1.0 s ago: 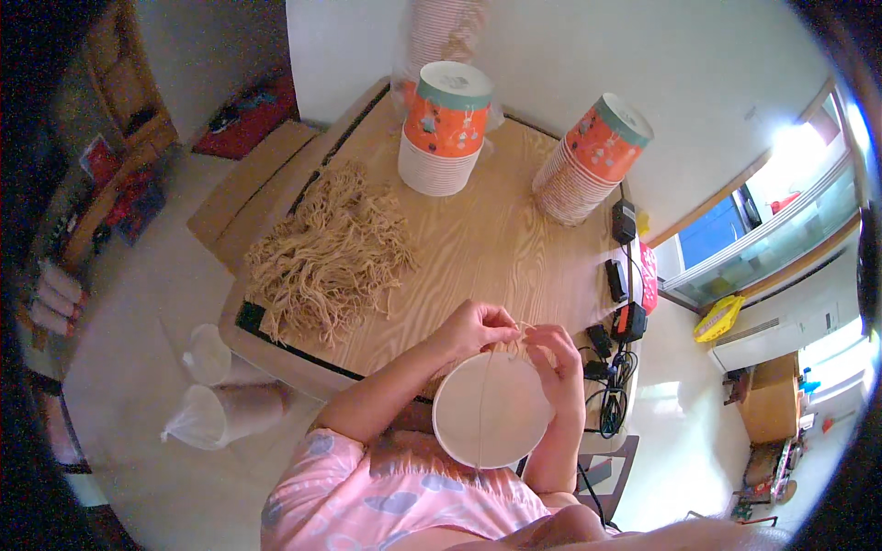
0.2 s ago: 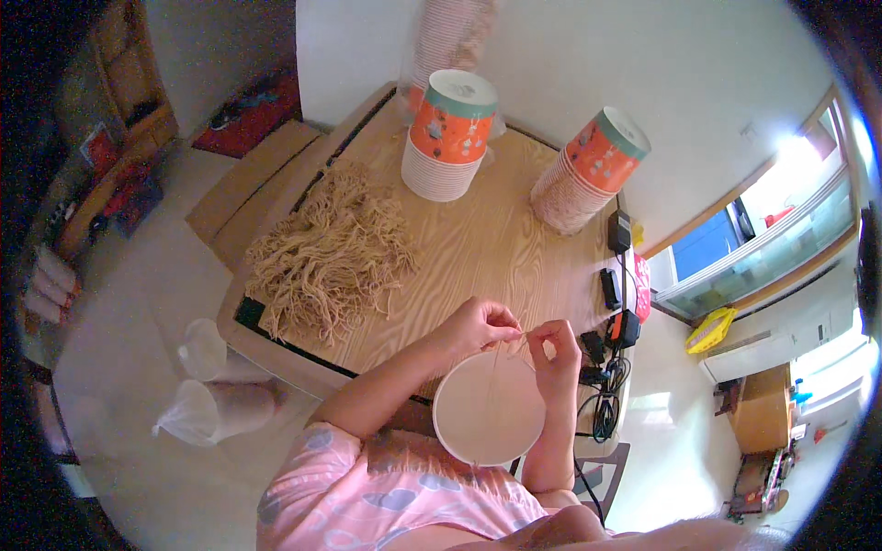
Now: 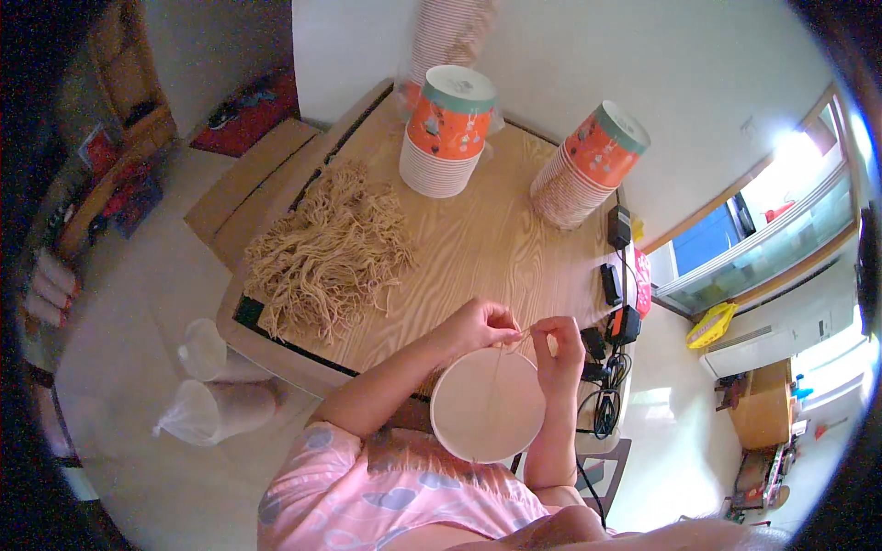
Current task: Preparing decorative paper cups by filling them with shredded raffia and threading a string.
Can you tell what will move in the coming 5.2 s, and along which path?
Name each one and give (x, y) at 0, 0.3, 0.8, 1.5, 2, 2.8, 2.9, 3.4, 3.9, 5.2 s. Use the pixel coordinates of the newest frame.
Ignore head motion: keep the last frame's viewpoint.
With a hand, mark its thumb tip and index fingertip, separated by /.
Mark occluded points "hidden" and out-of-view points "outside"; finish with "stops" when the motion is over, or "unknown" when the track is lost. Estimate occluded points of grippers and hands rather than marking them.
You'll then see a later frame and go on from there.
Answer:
paper cup with white inside: (488, 405) (482, 424) (482, 423) (483, 414) (482, 411) (489, 412) (489, 411) (488, 412) (488, 409) (485, 418)
thin tan string: (498, 361) (491, 385) (484, 384) (495, 372) (500, 381) (519, 388) (519, 388) (505, 375) (499, 377) (492, 383)
left hand: (520, 336)/(516, 338) (505, 356)/(501, 358) (505, 362)/(504, 360) (511, 341)/(511, 340) (518, 329)/(518, 331) (517, 342)/(513, 344) (514, 343)/(511, 345) (506, 338)/(506, 338) (505, 333)/(505, 334) (506, 340)/(504, 341)
right hand: (534, 332)/(541, 330) (509, 379)/(527, 362) (524, 363)/(530, 363) (527, 353)/(533, 347) (504, 368)/(516, 364) (527, 365)/(530, 361) (526, 366)/(529, 360) (519, 366)/(514, 349) (518, 370)/(522, 350) (515, 377)/(513, 357)

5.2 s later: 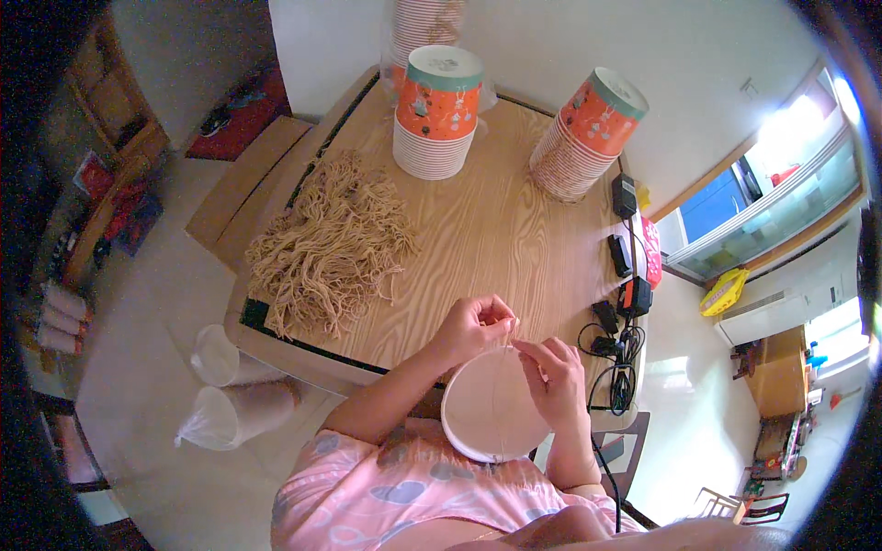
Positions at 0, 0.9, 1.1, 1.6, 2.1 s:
right hand: (524, 360)/(520, 339) (520, 339)/(522, 333) (519, 339)/(521, 333) (518, 343)/(529, 336) (516, 346)/(523, 339)

